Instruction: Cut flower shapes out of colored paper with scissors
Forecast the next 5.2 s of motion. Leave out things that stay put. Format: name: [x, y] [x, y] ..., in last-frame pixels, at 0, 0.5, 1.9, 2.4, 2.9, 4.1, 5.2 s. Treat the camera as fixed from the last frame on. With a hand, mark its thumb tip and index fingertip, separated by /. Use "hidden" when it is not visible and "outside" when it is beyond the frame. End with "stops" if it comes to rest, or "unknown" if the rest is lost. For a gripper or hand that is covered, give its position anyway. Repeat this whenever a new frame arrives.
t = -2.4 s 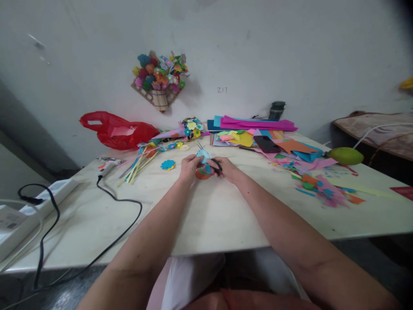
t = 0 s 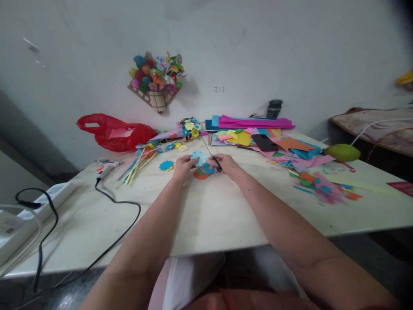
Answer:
light blue paper flower: [199, 158] [203, 162] [205, 166] [205, 165] [198, 157] [192, 155] [193, 155]
left hand: [200, 158]/[197, 162] [205, 162]/[202, 165] [209, 166]/[207, 167] [209, 165]/[206, 165] [201, 158]/[200, 158] [196, 155]/[194, 153] [196, 155]/[194, 154]
right hand: [207, 162]/[209, 160] [208, 163]/[210, 155] [210, 163]/[211, 156] [209, 163]/[210, 156] [208, 160]/[210, 157] [204, 163]/[206, 169] [203, 164]/[205, 168]

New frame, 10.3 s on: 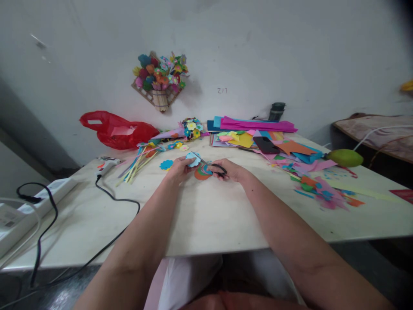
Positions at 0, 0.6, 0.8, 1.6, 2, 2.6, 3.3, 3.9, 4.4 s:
light blue paper flower: [194, 159] [194, 159] [194, 159] [196, 159] [198, 161] [202, 159] [202, 159] [201, 159] [203, 164]
black-handled scissors: [209, 164] [209, 165] [209, 165] [209, 164] [210, 163] [210, 161] [210, 162] [210, 162] [216, 155]
right hand: [208, 170]/[211, 173] [208, 170]/[210, 173] [208, 168]/[211, 173] [207, 167]/[212, 171] [207, 166]/[211, 170] [208, 164]/[210, 168] [207, 165]/[209, 168] [206, 165]/[210, 169] [211, 161]/[212, 159]

